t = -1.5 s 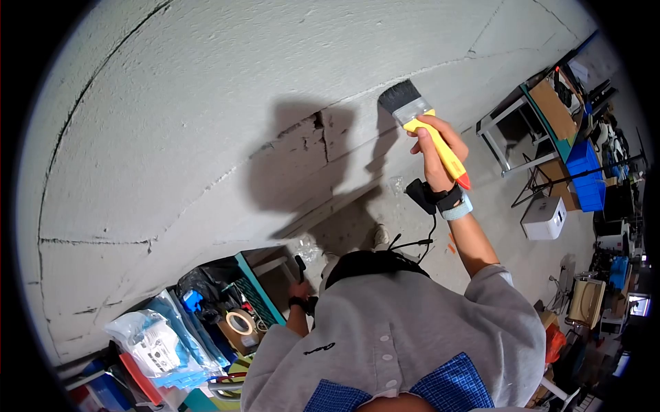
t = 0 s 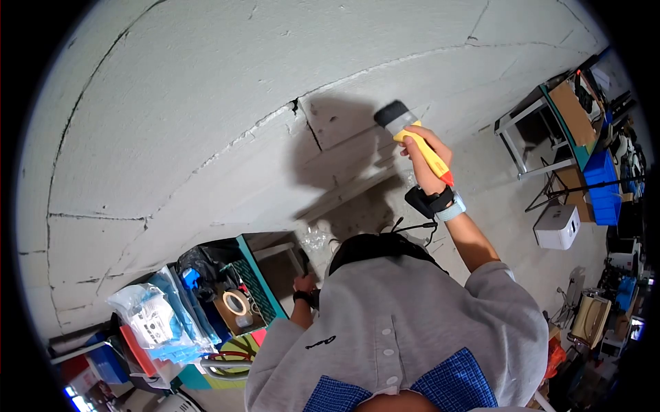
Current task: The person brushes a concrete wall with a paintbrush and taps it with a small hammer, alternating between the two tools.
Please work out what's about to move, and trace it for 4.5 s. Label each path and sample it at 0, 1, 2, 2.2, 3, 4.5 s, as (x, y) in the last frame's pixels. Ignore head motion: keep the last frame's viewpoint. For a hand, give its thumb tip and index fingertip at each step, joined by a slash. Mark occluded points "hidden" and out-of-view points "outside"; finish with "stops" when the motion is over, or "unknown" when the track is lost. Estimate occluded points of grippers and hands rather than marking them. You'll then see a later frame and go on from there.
yellow-handled paintbrush: (411, 135) (412, 142) (404, 117) (407, 129) (403, 134) (404, 143)
right hand: (408, 135)/(406, 126) (407, 144)/(409, 136) (397, 117)/(399, 103) (397, 126)/(400, 114) (394, 137)/(396, 125) (398, 143)/(400, 133)

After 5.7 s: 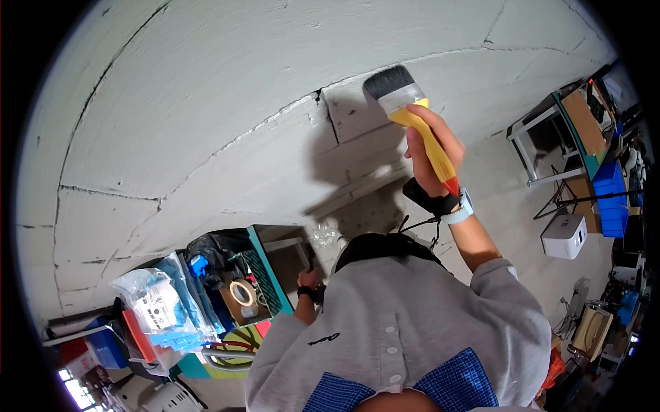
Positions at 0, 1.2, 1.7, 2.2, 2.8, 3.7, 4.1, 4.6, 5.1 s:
yellow-handled paintbrush: (414, 122) (405, 120) (404, 135) (406, 135) (404, 140) (407, 149) (412, 153) (385, 125) (378, 131)
right hand: (412, 125)/(413, 106) (404, 125)/(404, 109) (403, 135)/(402, 121) (402, 139)/(402, 125) (403, 142)/(403, 129) (405, 149)/(403, 138) (410, 150)/(408, 140) (378, 134)/(381, 109) (376, 137)/(377, 118)

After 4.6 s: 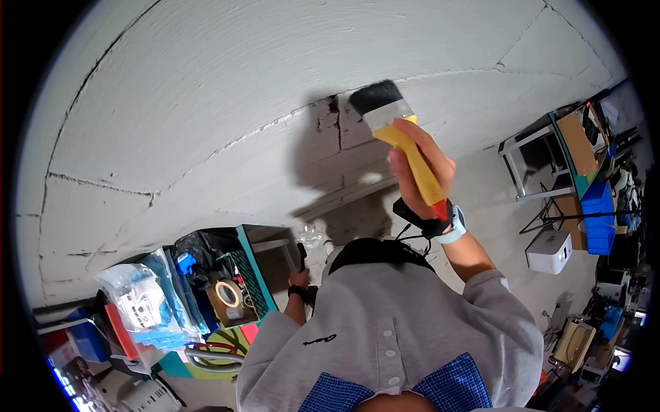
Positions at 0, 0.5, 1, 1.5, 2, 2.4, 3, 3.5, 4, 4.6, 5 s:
yellow-handled paintbrush: (401, 139) (392, 143) (391, 155) (396, 157) (396, 157) (397, 162) (399, 158) (395, 164) (393, 164) (379, 154) (374, 165)
small black hammer: (301, 262) (296, 262) (297, 261) (298, 258) (298, 260) (298, 262) (284, 268) stops
left hand: (307, 265)/(307, 270) (301, 265)/(301, 269) (301, 263)/(301, 267) (303, 262)/(302, 265) (303, 264)/(302, 267) (303, 265)/(302, 269) (290, 271)/(287, 275) stops
right hand: (392, 146)/(399, 122) (388, 149)/(392, 130) (388, 157)/(389, 140) (391, 162)/(392, 146) (392, 162)/(395, 146) (394, 165)/(394, 150) (395, 160)/(395, 148) (391, 167)/(389, 156) (392, 166)/(389, 158) (379, 159)/(376, 142) (371, 167)/(368, 153)

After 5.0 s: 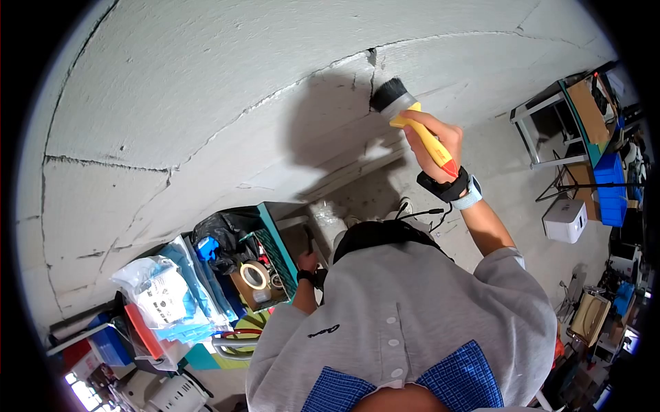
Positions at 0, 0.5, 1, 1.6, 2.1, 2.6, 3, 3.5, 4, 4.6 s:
yellow-handled paintbrush: (414, 122) (409, 130) (408, 130) (409, 137) (448, 141) (513, 164) (564, 184) (569, 159) (577, 115) (577, 89)
small black hammer: (309, 244) (310, 244) (311, 247) (315, 243) (320, 241) (338, 218) (393, 189) (426, 175) (450, 154) (488, 192)
left hand: (316, 246)/(315, 251) (317, 247)/(316, 254) (317, 249)/(316, 253) (320, 247)/(321, 252) (326, 243)/(324, 247) (345, 223)/(338, 225) (399, 197)/(393, 200) (431, 181)/(423, 183) (456, 159)/(449, 162) (493, 194)/(491, 200)
right hand: (410, 124)/(408, 109) (405, 132)/(403, 120) (405, 133)/(404, 120) (406, 140)/(404, 134) (444, 141)/(444, 134) (513, 149)/(510, 148) (571, 178)/(564, 177) (579, 160)/(570, 152) (581, 113)/(575, 110) (581, 89)/(575, 83)

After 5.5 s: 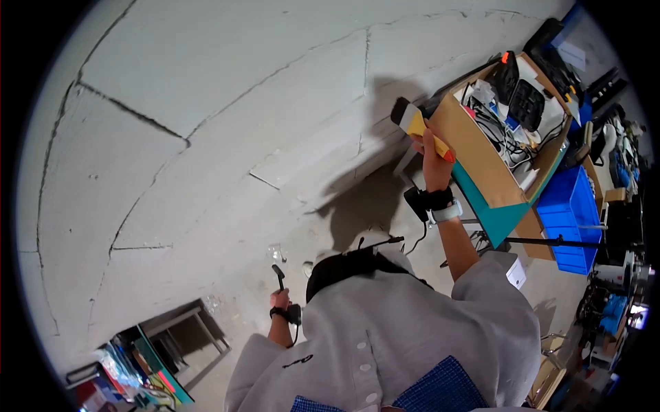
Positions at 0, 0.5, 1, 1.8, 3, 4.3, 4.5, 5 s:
yellow-handled paintbrush: (420, 127) (462, 85) (455, 84) (456, 87) (442, 87) (442, 144) (448, 151) (461, 157)
small black hammer: (280, 282) (299, 276) (302, 258) (304, 273) (309, 277) (353, 183) (364, 153) (397, 119)
left hand: (287, 285)/(287, 289) (307, 279)/(306, 284) (309, 263)/(307, 268) (313, 276)/(312, 281) (317, 280)/(315, 285) (352, 195)/(343, 195) (365, 169)/(356, 172) (390, 126)/(382, 126)
right hand: (428, 129)/(425, 120) (459, 86)/(461, 80) (452, 86)/(452, 80) (456, 90)/(456, 83) (443, 89)/(443, 83) (448, 138)/(441, 134) (453, 146)/(447, 143) (463, 150)/(458, 149)

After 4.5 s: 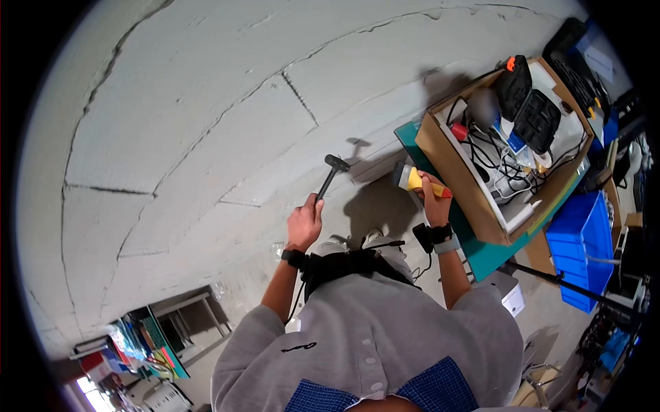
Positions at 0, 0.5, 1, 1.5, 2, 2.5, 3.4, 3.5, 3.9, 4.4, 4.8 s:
yellow-handled paintbrush: (419, 181) (435, 188) (435, 167) (441, 164) (442, 164) (442, 164) (426, 97) (424, 101) (421, 107) (410, 107) (381, 120)
small black hammer: (326, 182) (363, 145) (389, 116) (396, 109) (394, 106) (377, 128) (305, 280) (307, 282) (308, 267) (310, 283) (305, 272)
left hand: (324, 200)/(319, 200) (354, 154)/(347, 153) (381, 127)/(372, 128) (386, 123)/(378, 125) (385, 121)/(378, 121) (366, 139)/(360, 136) (308, 281)/(314, 284) (311, 283)/(317, 285) (311, 272)/(317, 274) (314, 286)/(319, 288) (309, 276)/(313, 277)
right hand: (425, 176)/(419, 171) (437, 181)/(434, 178) (436, 166)/(433, 158) (444, 162)/(439, 155) (445, 161)/(440, 154) (443, 161)/(439, 152) (422, 103)/(426, 91) (424, 105)/(426, 92) (418, 115)/(420, 98) (409, 117)/(412, 98) (384, 129)/(383, 108)

